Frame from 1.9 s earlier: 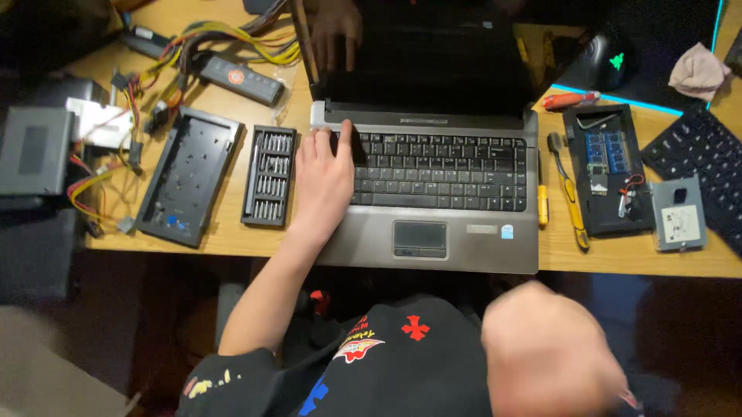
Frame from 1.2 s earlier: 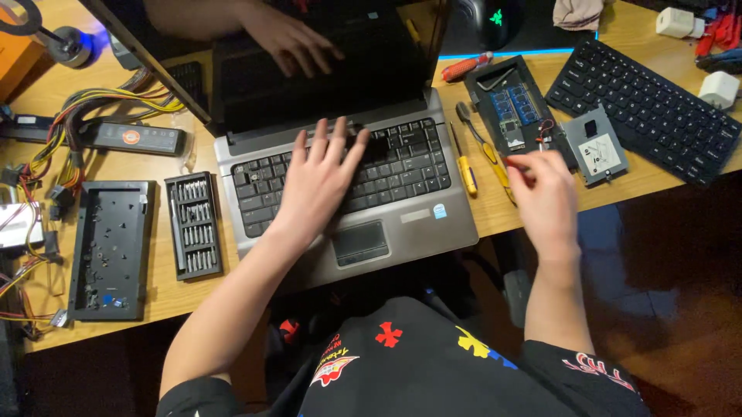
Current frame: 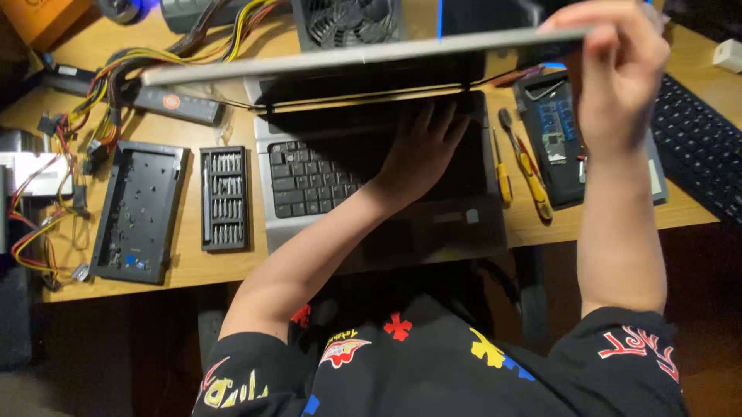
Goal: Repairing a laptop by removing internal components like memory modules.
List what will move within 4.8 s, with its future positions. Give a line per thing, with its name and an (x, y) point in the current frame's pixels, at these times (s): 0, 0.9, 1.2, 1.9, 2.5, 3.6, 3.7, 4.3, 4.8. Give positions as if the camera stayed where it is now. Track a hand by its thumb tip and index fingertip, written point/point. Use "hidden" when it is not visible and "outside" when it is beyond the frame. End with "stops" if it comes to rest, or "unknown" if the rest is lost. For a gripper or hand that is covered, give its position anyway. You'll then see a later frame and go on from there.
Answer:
gray HP laptop: (380, 162) (367, 178) (367, 184) (381, 174) (385, 183) (387, 177) (378, 180) (347, 191) (347, 186)
left hand: (447, 147)/(463, 115) (374, 182)/(378, 146) (287, 184)/(275, 161) (418, 142)/(416, 124) (378, 274)/(413, 249) (254, 254)/(259, 220) (269, 268)/(258, 233) (277, 202)/(263, 174) (299, 179)/(270, 149)
right hand: (598, 28)/(569, 44) (578, 148)/(546, 112) (583, 134)/(546, 109) (581, 172)/(546, 136) (581, 204)/(545, 165) (521, 237)/(525, 217) (484, 262)/(484, 229) (397, 187)/(361, 168) (384, 96)/(365, 77)

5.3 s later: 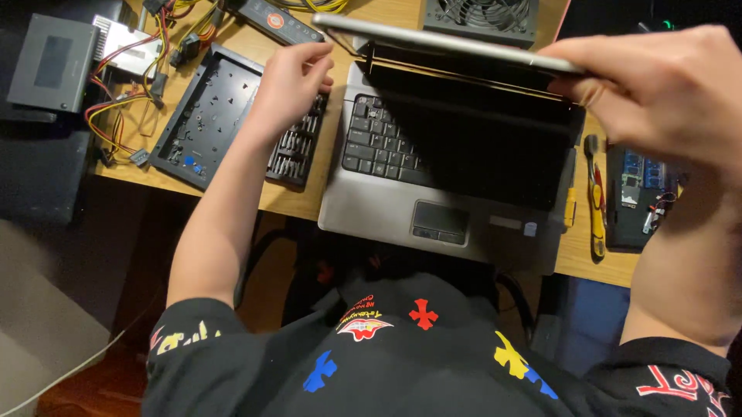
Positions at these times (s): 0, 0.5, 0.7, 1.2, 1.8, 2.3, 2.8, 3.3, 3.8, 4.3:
gray HP laptop: (452, 151) (460, 153) (468, 146) (485, 143) (508, 146) (505, 151) (468, 148) (453, 154) (448, 163) (452, 158)
left hand: (325, 60)/(330, 43) (371, 99)/(360, 74) (366, 83)/(362, 77) (361, 70)/(364, 74) (583, 148)/(588, 140) (585, 154)/(595, 136) (481, 152)/(489, 103) (430, 130)/(427, 97) (373, 111)/(378, 99) (347, 57)/(359, 72)
right hand: (567, 86)/(540, 55) (572, 55)/(560, 31) (589, 71)/(569, 51) (559, 140)/(544, 96) (568, 131)/(552, 90) (577, 123)/(558, 82) (558, 132)/(545, 92) (543, 153)/(527, 108) (548, 159)/(526, 118) (562, 157)/(535, 117)

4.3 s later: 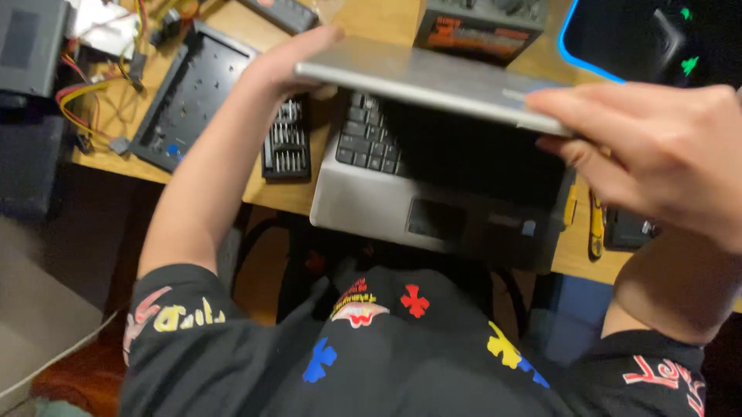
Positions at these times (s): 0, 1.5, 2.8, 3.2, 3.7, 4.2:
gray HP laptop: (446, 151) (454, 164) (444, 170) (441, 170) (444, 168) (456, 160)
left hand: (340, 45)/(352, 62) (343, 55)/(361, 42) (412, 43)/(380, 67) (404, 42)/(378, 64) (401, 46)/(380, 63) (464, 251)/(482, 200)
right hand: (560, 150)/(534, 108) (469, 271)/(460, 222) (555, 75)/(555, 98) (552, 71)/(554, 101) (560, 70)/(557, 91) (544, 249)/(525, 253)

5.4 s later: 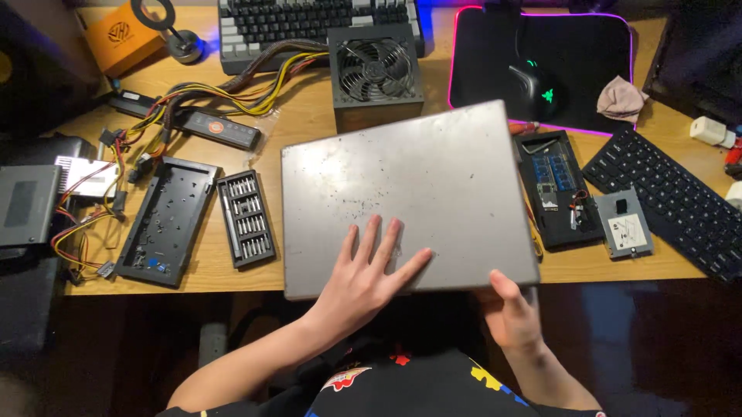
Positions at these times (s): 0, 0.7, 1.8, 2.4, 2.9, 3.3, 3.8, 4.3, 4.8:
gray HP laptop: (406, 203) (348, 135) (393, 205) stops
small yellow screwdriver: (494, 212) (494, 212) hidden hidden (508, 187) (514, 195) (522, 197) (520, 204) (500, 209)
left hand: (396, 273)/(428, 246) (351, 232)/(316, 184) (377, 283)/(391, 279) (413, 280)/(419, 262) (410, 270)/(419, 250) (409, 273)/(419, 251) (410, 269)/(418, 249) (397, 262)/(407, 242) (381, 225)/(381, 216)
right hand: (495, 275)/(489, 243) (429, 254)/(426, 207) (478, 182)/(481, 150) (494, 201)/(499, 176) (507, 217)/(509, 203) (503, 217)/(513, 198) (528, 208)/(531, 202) (505, 216)/(514, 205) (560, 186)/(564, 183)

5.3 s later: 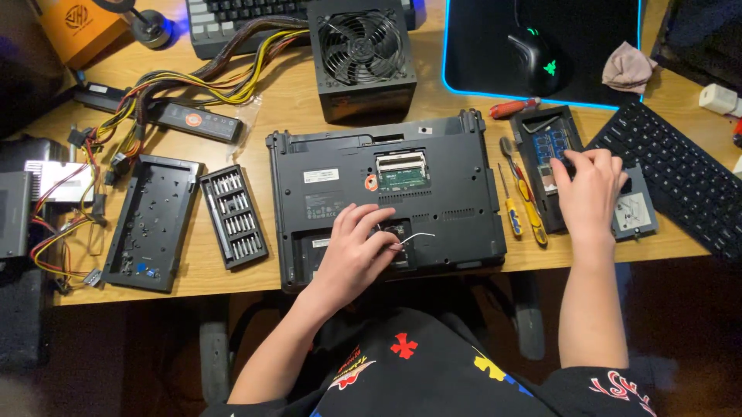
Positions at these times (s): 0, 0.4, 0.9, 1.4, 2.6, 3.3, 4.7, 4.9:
blue RAM module: (543, 149) (546, 144) (548, 144) (577, 132) (456, 246) (412, 282) (419, 251) (418, 254)
blue RAM module: (559, 144) (559, 144) (561, 141) (587, 139) (563, 167) stops
left hand: (394, 250)/(390, 241) (396, 252)/(391, 245) (396, 254)/(391, 246) (396, 260)/(393, 240) (409, 284)/(410, 258) (408, 290)/(405, 281) (400, 264)/(405, 258) (405, 272)/(405, 268)
right hand: (555, 167)/(568, 158) (552, 155)/(572, 150) (545, 152)/(565, 139) (577, 142)/(586, 137) (459, 242)/(454, 232) (421, 283)/(423, 271) (431, 247)/(429, 243) (428, 248)/(430, 250)

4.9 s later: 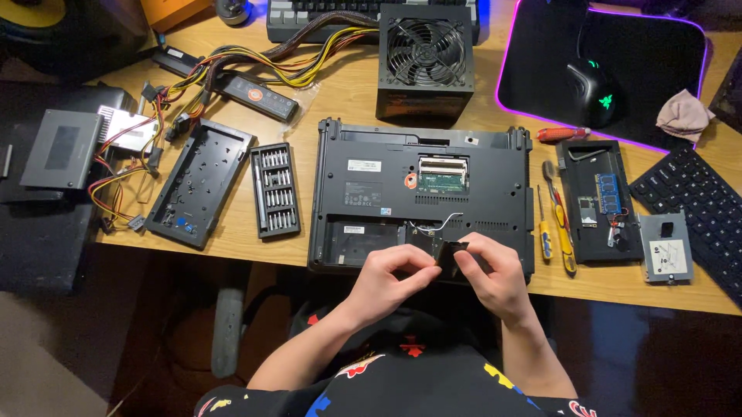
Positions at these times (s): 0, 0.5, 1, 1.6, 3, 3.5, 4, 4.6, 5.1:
blue RAM module: (450, 256) (441, 265) (444, 266) (457, 267) (438, 280) (440, 288) (459, 302) (461, 278) (423, 267)
left hand: (432, 272)/(432, 269) (426, 269)/(426, 264) (432, 275)/(436, 261) (442, 284)/(444, 264) (435, 298)/(432, 288) (430, 307)/(439, 296) (432, 294)/(433, 281) (413, 266)/(408, 255) (414, 260)/(418, 264)
right hand: (457, 254)/(459, 256) (441, 273)/(448, 268) (446, 273)/(452, 268) (462, 263)/(466, 261) (449, 304)/(426, 260) (453, 307)/(427, 268) (484, 321)/(439, 280) (463, 313)/(458, 240) (423, 293)/(435, 241)

